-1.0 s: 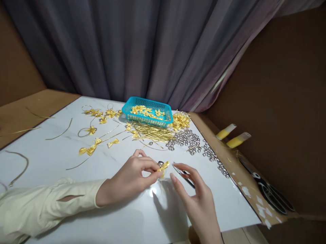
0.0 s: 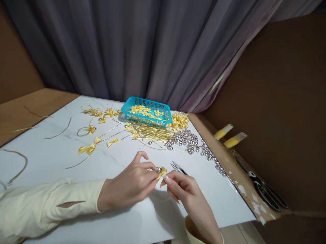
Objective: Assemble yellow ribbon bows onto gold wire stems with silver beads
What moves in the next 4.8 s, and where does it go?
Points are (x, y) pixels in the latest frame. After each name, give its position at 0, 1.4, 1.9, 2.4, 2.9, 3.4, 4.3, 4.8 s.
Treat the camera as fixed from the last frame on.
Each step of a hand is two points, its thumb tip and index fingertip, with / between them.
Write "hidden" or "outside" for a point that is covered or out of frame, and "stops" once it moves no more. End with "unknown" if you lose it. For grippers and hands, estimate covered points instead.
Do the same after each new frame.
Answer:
yellow ribbon bow with gold loop and silver bead: (162, 172) (162, 175) (164, 178) (163, 174) (162, 168) stops
left hand: (158, 176)/(157, 185) (155, 180)/(154, 190) (159, 182)/(160, 191) (160, 175)/(160, 182) (160, 171)/(161, 178) (161, 172)/(162, 178) (166, 171)/(163, 177) (165, 170)/(161, 175)
right hand: (166, 176)/(165, 190) (166, 175)/(166, 190) (170, 173)/(169, 187) (162, 186)/(165, 204) (158, 183)/(156, 184) (159, 183)/(152, 185) (159, 182)/(152, 191) (159, 181)/(157, 193)

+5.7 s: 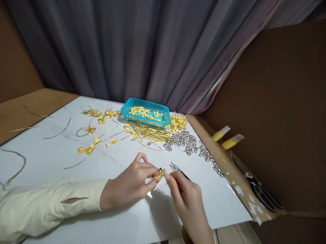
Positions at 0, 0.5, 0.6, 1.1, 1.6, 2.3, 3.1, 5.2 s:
yellow ribbon bow with gold loop and silver bead: (160, 174) (161, 175) (161, 175) (160, 174) (163, 175) (163, 176) (168, 185) (156, 158)
left hand: (159, 176)/(158, 185) (160, 177)/(156, 188) (161, 177)/(156, 188) (160, 175)/(159, 184) (163, 177)/(157, 190) (161, 180)/(159, 191) (168, 193)/(161, 195) (153, 161)/(151, 169)
right hand: (169, 175)/(170, 187) (166, 175)/(163, 186) (166, 174)/(164, 185) (164, 174)/(166, 188) (169, 175)/(172, 192) (167, 173)/(174, 191) (175, 187)/(171, 202) (206, 225)/(217, 239)

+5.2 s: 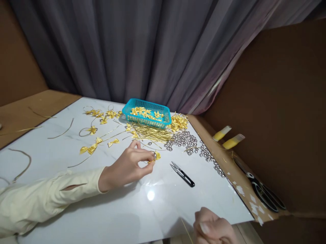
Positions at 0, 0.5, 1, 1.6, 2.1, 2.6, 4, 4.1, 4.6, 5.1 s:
yellow ribbon bow with gold loop and silver bead: (155, 157) (148, 161) (150, 184) (145, 194) (148, 187) (148, 177) (145, 174) (145, 174) (136, 181) (137, 182)
black thread snips: (183, 175) (183, 175) (183, 175) (183, 175) (183, 175) (180, 176) (155, 178) (155, 178) (171, 177) (174, 177)
left hand: (152, 160)/(150, 168) (147, 165)/(143, 171) (152, 185)/(153, 179) (156, 186)/(155, 194) (155, 174)/(156, 183) (153, 167)/(156, 174) (154, 164)/(159, 170) (154, 164)/(159, 170) (149, 154)/(155, 159) (136, 179)/(140, 174)
right hand: (204, 223)/(216, 237) (212, 187)/(226, 210) (197, 107)/(206, 122) (166, 108)/(170, 120) (177, 166)/(181, 169) (179, 172)/(178, 175) (152, 173)/(150, 179) (152, 173)/(150, 179) (166, 173)/(169, 181) (169, 175)/(170, 175)

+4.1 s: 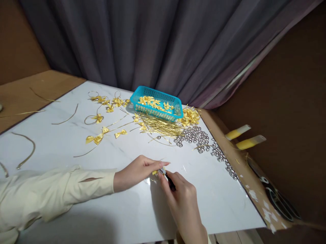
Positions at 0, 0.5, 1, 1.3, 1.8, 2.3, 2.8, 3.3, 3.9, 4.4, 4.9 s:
yellow ribbon bow with gold loop and silver bead: (157, 172) (146, 179) (148, 181) (146, 179) (157, 177) (162, 174) (159, 180) (154, 182) (151, 179) (152, 183) (149, 186)
black thread snips: (169, 180) (185, 178) (188, 178) (191, 183) stops
left hand: (168, 164)/(172, 169) (162, 151)/(167, 156) (148, 178)/(150, 172) (147, 178)/(147, 179) (157, 176)/(154, 175) (158, 176)/(153, 160) (158, 162)/(163, 167) (152, 185)/(157, 181) (151, 177)/(149, 181) (152, 185)/(152, 187) (148, 192)/(153, 189)
right hand: (165, 174)/(162, 177) (180, 174)/(180, 180) (182, 176)/(182, 174) (151, 186)/(151, 189) (164, 179)/(161, 184) (169, 178)/(167, 181) (168, 182)/(160, 181) (158, 182)/(158, 179) (159, 183)/(155, 173) (162, 175)/(160, 167) (159, 174)/(159, 187)

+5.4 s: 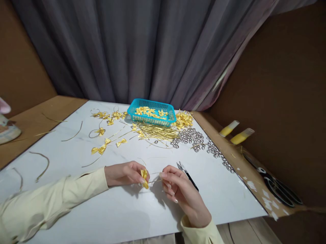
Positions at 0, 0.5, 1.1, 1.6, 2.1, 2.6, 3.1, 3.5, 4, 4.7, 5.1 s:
yellow ribbon bow with gold loop and silver bead: (145, 178) (154, 187) (152, 177) (152, 179) (151, 179) (152, 173) (152, 173) (153, 174) (151, 170) (151, 173) (153, 176)
left hand: (144, 183)/(147, 181) (142, 184)/(155, 175) (146, 175)/(156, 174) (148, 181)/(154, 177) (146, 179)/(155, 178) (150, 172)/(154, 177) (152, 166)/(149, 168) (150, 169)/(147, 174) (153, 171)/(149, 186) (152, 181)/(145, 197) (147, 180)/(145, 189)
right hand: (160, 174)/(165, 178) (156, 177)/(161, 179) (152, 172)/(156, 174) (153, 172)/(159, 174) (160, 165)/(164, 169) (162, 167)/(162, 165) (159, 171)/(158, 176) (161, 172)/(158, 178) (165, 184)/(154, 172) (168, 186)/(154, 183) (172, 183)/(159, 182)

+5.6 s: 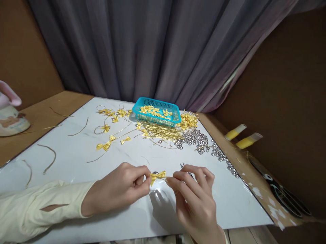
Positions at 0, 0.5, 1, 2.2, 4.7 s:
left hand: (149, 179)/(147, 189) (149, 176)/(147, 187) (161, 189)/(168, 173) (153, 183)/(157, 175) (110, 209)/(100, 213)
right hand: (181, 183)/(168, 185) (172, 181)/(167, 185) (159, 165)/(161, 168) (165, 183)/(162, 180) (153, 164)/(150, 158)

